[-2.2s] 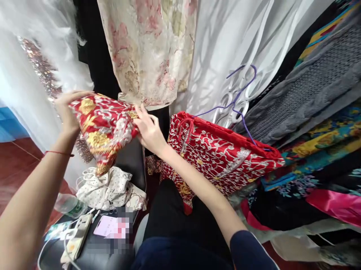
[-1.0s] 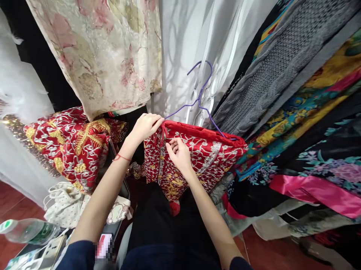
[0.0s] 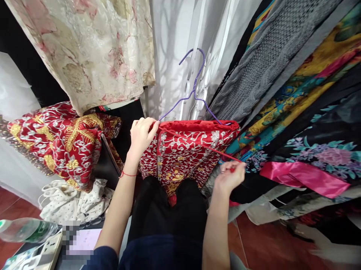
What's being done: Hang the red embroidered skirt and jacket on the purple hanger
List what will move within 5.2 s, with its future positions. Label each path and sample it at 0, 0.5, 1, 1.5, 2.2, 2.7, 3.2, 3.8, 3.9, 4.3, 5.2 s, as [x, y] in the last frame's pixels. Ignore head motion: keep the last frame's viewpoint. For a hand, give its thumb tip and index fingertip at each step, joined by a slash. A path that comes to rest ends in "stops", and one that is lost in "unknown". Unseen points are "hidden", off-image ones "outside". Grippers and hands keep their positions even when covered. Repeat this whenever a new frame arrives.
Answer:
left hand: [158, 123]/[157, 129] [159, 134]/[158, 130] [153, 140]/[158, 130] [146, 139]/[159, 129] [146, 138]/[159, 127] [164, 133]/[157, 134] [162, 127]/[156, 138] [163, 125]/[157, 135] [163, 125]/[158, 134] [162, 130]/[158, 130] [132, 135]/[131, 130]
right hand: [245, 160]/[231, 165] [192, 142]/[188, 144] [164, 139]/[166, 142] [176, 141]/[175, 147] [176, 168]/[182, 165] [162, 138]/[164, 141] [161, 136]/[162, 138] [161, 155]/[161, 155] [161, 161]/[160, 160] [169, 165]/[170, 168] [225, 138]/[223, 137]

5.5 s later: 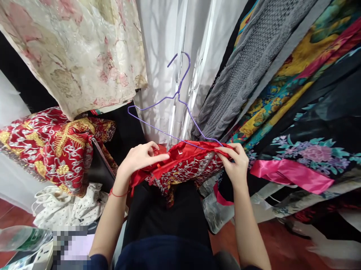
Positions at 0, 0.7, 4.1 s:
red embroidered skirt: [179, 167] [173, 200] [38, 167]
left hand: [165, 155]/[158, 151] [192, 188]/[185, 164] outside
right hand: [218, 151]/[216, 148] [212, 182]/[204, 177] [81, 149]/[44, 136]

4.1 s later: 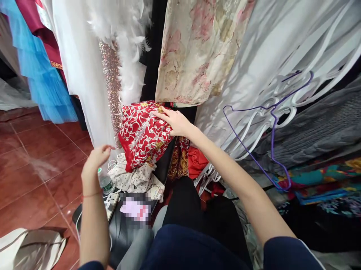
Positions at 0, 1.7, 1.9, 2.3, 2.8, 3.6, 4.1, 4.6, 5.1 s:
red embroidered skirt: [144, 133] [212, 154] [220, 164] [235, 156] [229, 162] [237, 166] [249, 170] [261, 166] [251, 165]
purple wire hanger: [270, 116] [270, 116] [270, 116] [270, 116] [270, 116] [270, 116] [270, 116] [274, 109] [264, 110]
left hand: [112, 147]/[114, 150] [201, 109]/[199, 112] [221, 115]/[214, 120] [251, 117]/[238, 122] [220, 115]/[213, 119] [233, 119]/[225, 124] [227, 131]/[220, 134] [229, 139]/[223, 143] [225, 139]/[220, 142]
right hand: [170, 129]/[154, 112] [225, 130]/[223, 131] [245, 138]/[239, 132] [228, 190]/[216, 178] [257, 193]/[262, 191] [301, 181]/[290, 180] [325, 178]/[309, 173] outside/[343, 150] [298, 135]/[288, 134]

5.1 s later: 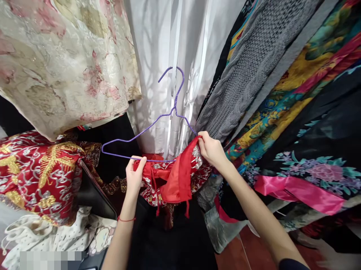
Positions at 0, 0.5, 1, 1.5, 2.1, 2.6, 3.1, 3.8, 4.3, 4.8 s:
red embroidered skirt: [174, 180] [170, 181] [170, 183] [167, 182] [166, 179] [162, 176] [168, 179] [163, 177] [163, 170] [172, 168]
purple wire hanger: [173, 117] [173, 116] [174, 117] [176, 117] [175, 118] [173, 116] [177, 115] [177, 115] [181, 111] [181, 111]
left hand: [146, 158]/[144, 162] [146, 170]/[133, 155] [132, 187]/[126, 183] [121, 150]/[118, 158] [113, 130]/[112, 135] [101, 130]/[99, 128] [121, 142]/[116, 136] [98, 125]/[100, 129] [123, 118]/[125, 123] [132, 121]/[134, 120]
right hand: [200, 137]/[196, 135] [194, 141]/[194, 141] [193, 143]/[193, 143] [200, 144]/[199, 144] [202, 143]/[202, 143] [199, 144]/[198, 144] [217, 143]/[210, 136] [157, 164]/[154, 166] [145, 125]/[143, 124] [138, 124]/[145, 122]

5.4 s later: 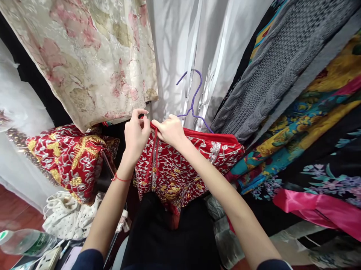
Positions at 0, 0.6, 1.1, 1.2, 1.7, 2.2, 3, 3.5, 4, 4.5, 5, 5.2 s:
left hand: [147, 119]/[149, 114] [156, 165]/[152, 165] [161, 163]/[157, 165] [161, 164]/[158, 166] [158, 161]/[156, 163] [157, 156]/[155, 160] [160, 152]/[159, 154] [158, 147]/[157, 152] [155, 140]/[156, 146] [155, 140]/[154, 146] [154, 142]/[153, 148] [152, 147]/[151, 149]
right hand: [152, 127]/[155, 125] [163, 124]/[158, 125] [163, 125]/[159, 125] [163, 125]/[160, 126] [163, 124]/[159, 124] [164, 123]/[160, 126] [164, 126]/[159, 124] [159, 128]/[159, 127] [156, 133]/[159, 129] [160, 139]/[149, 125] [156, 141]/[156, 141] [157, 142]/[158, 143]

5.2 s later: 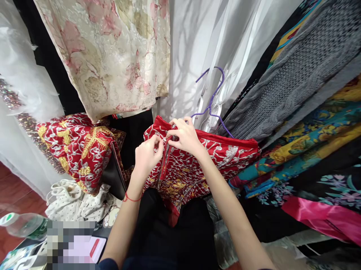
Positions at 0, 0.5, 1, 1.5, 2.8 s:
left hand: [162, 142]/[161, 145] [168, 145]/[166, 145] [162, 163]/[165, 160] [171, 185]/[175, 187] [165, 185]/[172, 186]
right hand: [167, 138]/[168, 139] [168, 136]/[167, 137] [169, 152]/[165, 147] [173, 186]/[171, 177] [178, 184]/[176, 174]

